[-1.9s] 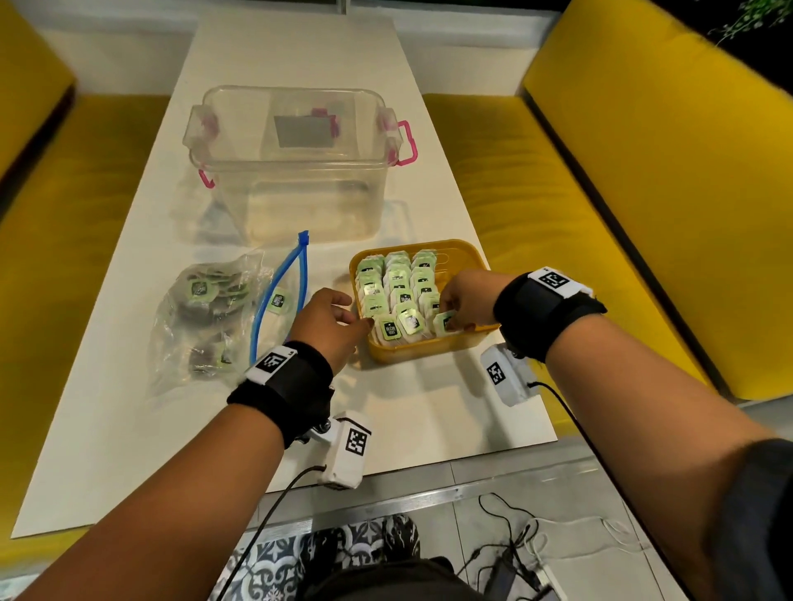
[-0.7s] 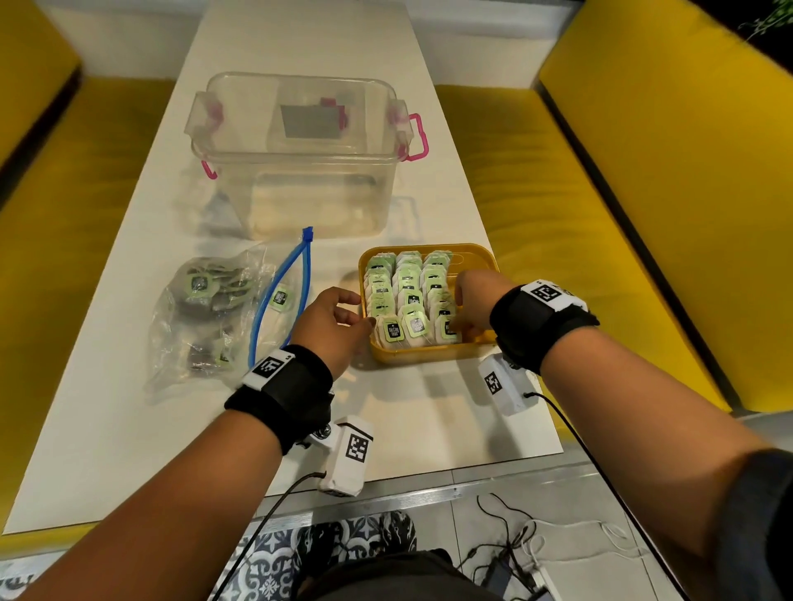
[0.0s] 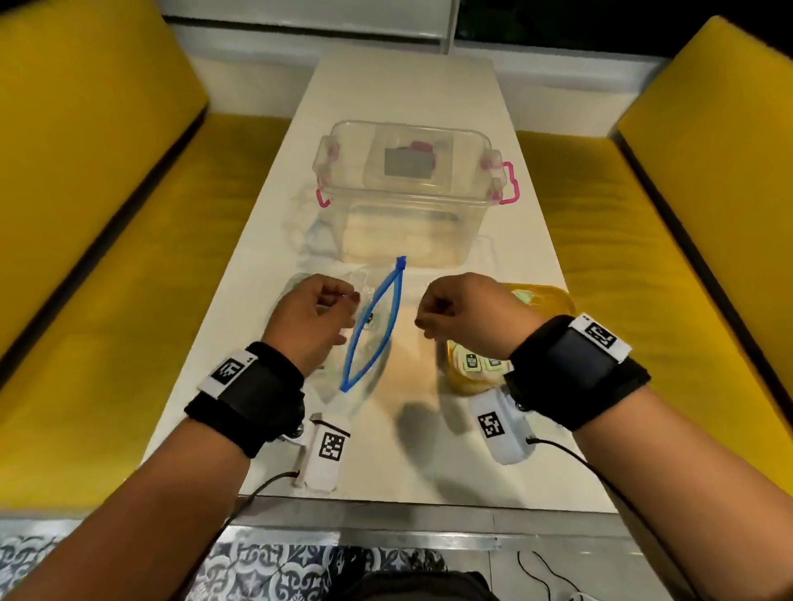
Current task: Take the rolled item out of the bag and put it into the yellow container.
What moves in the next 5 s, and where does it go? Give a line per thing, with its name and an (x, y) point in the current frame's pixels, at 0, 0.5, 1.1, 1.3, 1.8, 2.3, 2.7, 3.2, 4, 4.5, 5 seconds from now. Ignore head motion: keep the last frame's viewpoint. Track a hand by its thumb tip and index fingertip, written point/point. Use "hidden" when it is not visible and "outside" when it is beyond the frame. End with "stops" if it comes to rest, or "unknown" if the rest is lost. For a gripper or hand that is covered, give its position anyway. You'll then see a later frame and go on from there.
clear zip bag with blue seal: (356, 325) (316, 321) (318, 330) (323, 331) (332, 336) (325, 330) (331, 322) (313, 314) stops
bunch of green-tagged tea bags: hidden hidden hidden hidden hidden (369, 324) (384, 314) (365, 286) (356, 322) (363, 311) (400, 306)
rolled tea bag with green tag: hidden hidden hidden hidden hidden hidden hidden hidden (371, 299) (409, 281) (443, 284)
left hand: (350, 295)/(351, 292) (291, 319)/(280, 294) (285, 324)/(284, 301) (280, 339)/(295, 312) (292, 331)/(294, 312) (271, 313)/(274, 301) (284, 284)/(270, 270) (323, 235)/(375, 259) (363, 293)/(369, 284) (366, 294)/(376, 268) (427, 298)/(430, 295)
right hand: (420, 317)/(428, 322) (344, 319)/(343, 301) (330, 341)/(335, 342) (331, 337)/(333, 335) (333, 328)/(322, 333) (359, 332)/(369, 323) (381, 319)/(391, 312) (357, 285)/(363, 266) (368, 299)/(382, 273) (421, 278)/(424, 279) (456, 274)/(451, 279)

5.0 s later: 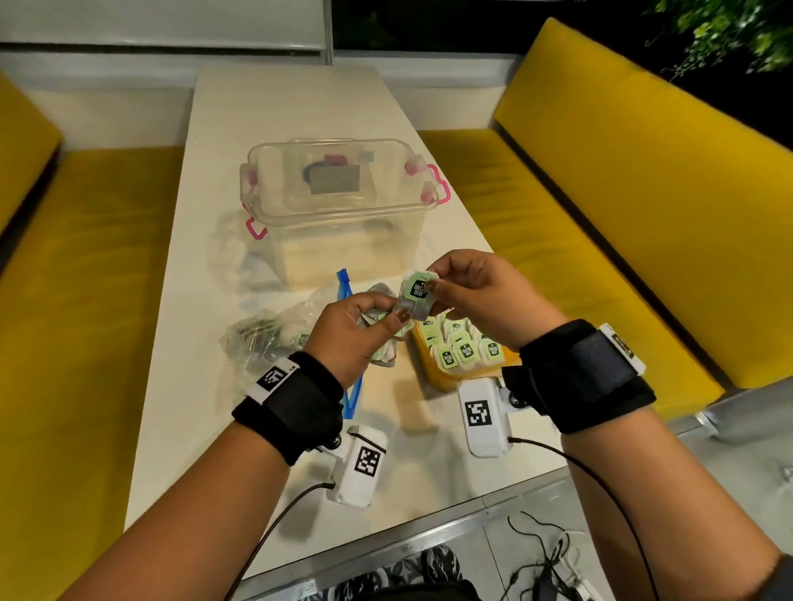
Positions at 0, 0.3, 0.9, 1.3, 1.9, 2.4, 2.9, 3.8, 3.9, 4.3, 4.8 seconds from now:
bunch of green-tagged tea bags: (379, 325) (427, 313) hidden hidden (400, 331) (437, 311) (442, 339) (440, 337) (431, 336) (442, 341) (448, 335)
rolled tea bag with green tag: (418, 294) (465, 291) (503, 289) (493, 293) (489, 296) hidden hidden hidden hidden hidden hidden
rolled tea bag with green tag: hidden hidden hidden hidden hidden (489, 302) (504, 304) (517, 289) (522, 289) (527, 327) (518, 306)
left hand: (405, 311)/(406, 307) (450, 308)/(451, 301) (431, 324)/(419, 337) (424, 335)/(417, 342) (427, 334)/(416, 340) (449, 311)/(453, 290) (465, 312)/(449, 287) (456, 314)/(451, 317) (446, 309)/(444, 315) (467, 334)/(477, 321) (473, 330)/(476, 318)
right hand: (429, 282)/(425, 288) (476, 279)/(477, 275) (505, 275)/(503, 274) (496, 282)/(495, 280) (497, 278)/(501, 274) (479, 273)/(477, 278) (485, 288)/(480, 291) (489, 276)/(482, 274) (493, 276)/(485, 273) (490, 315)/(473, 303) (500, 298)/(502, 294)

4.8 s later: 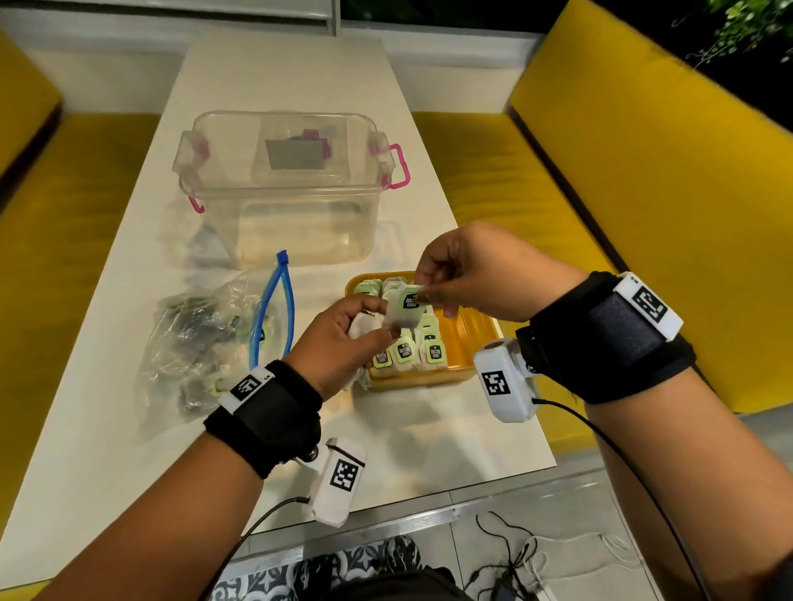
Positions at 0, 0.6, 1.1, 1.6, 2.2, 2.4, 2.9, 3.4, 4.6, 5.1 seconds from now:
bunch of green-tagged tea bags: (364, 330) (329, 322) (330, 335) (320, 330) (318, 346) (320, 356) (309, 382) hidden hidden hidden
rolled tea bag with green tag: (405, 306) (462, 294) (446, 294) (446, 292) (446, 292) (446, 292) hidden hidden hidden hidden
rolled tea bag with green tag: hidden hidden hidden hidden (318, 320) (331, 318) (362, 313) (381, 306) (459, 302) (451, 297)
left hand: (394, 327)/(396, 314) (355, 313)/(340, 316) (353, 328)/(341, 322) (350, 316)/(335, 318) (293, 267)/(347, 297) (300, 269)/(338, 302) (333, 317)/(337, 298) (378, 324)/(375, 296) (373, 304)/(375, 309) (361, 301)/(366, 309)
right hand: (417, 294)/(422, 290) (472, 281)/(472, 278) (453, 283)/(455, 280) (460, 271)/(467, 266) (325, 301)/(338, 314) (318, 311)/(336, 323) (380, 303)/(370, 294) (399, 296)/(394, 292) (463, 283)/(462, 282) (456, 283)/(459, 279)

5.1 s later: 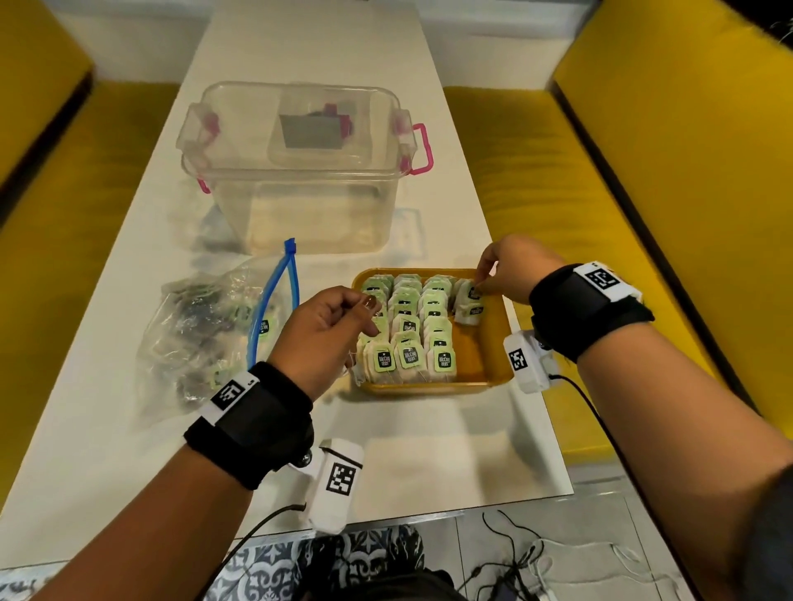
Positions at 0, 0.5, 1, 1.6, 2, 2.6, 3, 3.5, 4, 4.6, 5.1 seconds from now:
rolled tea bag with green tag: hidden (352, 349) (342, 323) (362, 308) (399, 309) (472, 319) (472, 316) (473, 325) stops
rolled tea bag with green tag: hidden hidden hidden hidden hidden hidden hidden (340, 347) (328, 341) (365, 304) (380, 305)
left hand: (368, 302)/(373, 311) (355, 282)/(364, 272) (327, 287)/(325, 284) (357, 333)/(353, 318) (373, 323)/(367, 318) (365, 277)/(361, 320) (352, 277)/(355, 319) (326, 263)/(362, 316) (285, 244)/(351, 296) (362, 321)/(367, 314) (372, 311)/(390, 290)
right hand: (476, 284)/(480, 280) (352, 367)/(359, 331) (356, 333)/(361, 357) (378, 305)/(373, 303) (420, 312)/(421, 304) (477, 303)/(478, 298) (482, 295)/(484, 295) (448, 283)/(459, 276) (320, 363)/(322, 324) (373, 299)/(376, 305) (395, 298)/(370, 286)

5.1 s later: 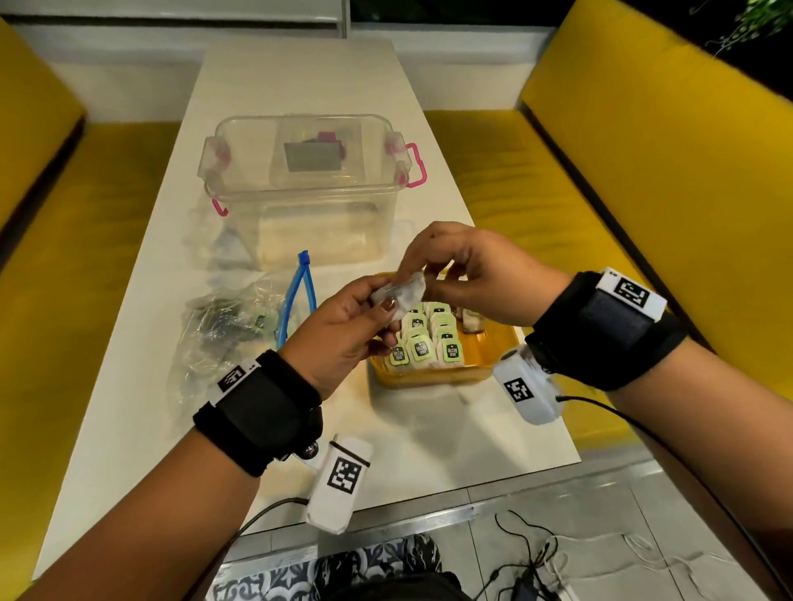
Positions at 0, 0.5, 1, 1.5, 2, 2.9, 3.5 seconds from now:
rolled tea bag with green tag: (400, 295) (424, 271) (431, 259) (422, 271) (439, 297) (493, 313) (476, 318)
left hand: (392, 302)/(407, 282) (428, 308)/(430, 290) (431, 293)/(436, 284) (408, 269)/(408, 266) (428, 288)/(433, 289) (377, 320)/(357, 306) (372, 325)/(362, 309)
right hand: (413, 287)/(392, 277) (432, 266)/(449, 266) (439, 275)/(447, 264) (435, 289)/(438, 274) (431, 277)/(429, 271) (497, 299)/(496, 298) (478, 293)/(477, 293)

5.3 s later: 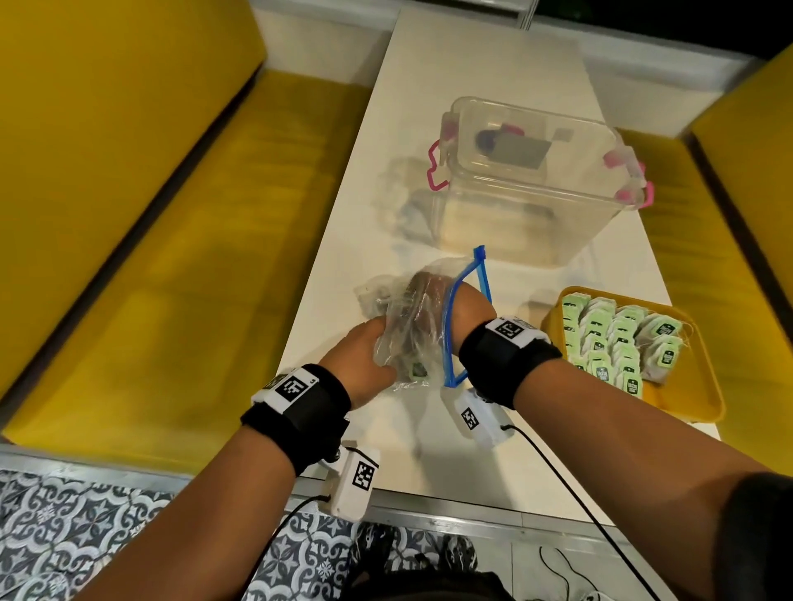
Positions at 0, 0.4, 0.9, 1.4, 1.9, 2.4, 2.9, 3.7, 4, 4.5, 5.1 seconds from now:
bunch of green-tagged tea bags: hidden hidden hidden (541, 322) (674, 335) (727, 356) (737, 353) (719, 322) (719, 316) (692, 316) (636, 315)
rolled tea bag with green tag: hidden hidden hidden hidden hidden hidden hidden (771, 333) (773, 331) (737, 332) (679, 380)
left hand: (399, 364)/(392, 318) (393, 356)/(383, 332) (361, 312)/(357, 317) (396, 279)/(361, 266) (666, 384)/(680, 310) (723, 367)/(738, 356) (750, 368)/(750, 348) (704, 326)/(733, 310) (736, 316)/(719, 318) (720, 335)/(689, 324) (629, 312)/(646, 314)
right hand: (430, 312)/(428, 318) (426, 308)/(432, 317) (467, 316)/(460, 330) (558, 325)/(547, 319) (674, 331)/(691, 308) (777, 348)/(791, 337) (758, 353)/(779, 337) (764, 341)/(790, 333) (762, 341)/(792, 335) (759, 332)/(762, 331) (694, 356)/(686, 358)

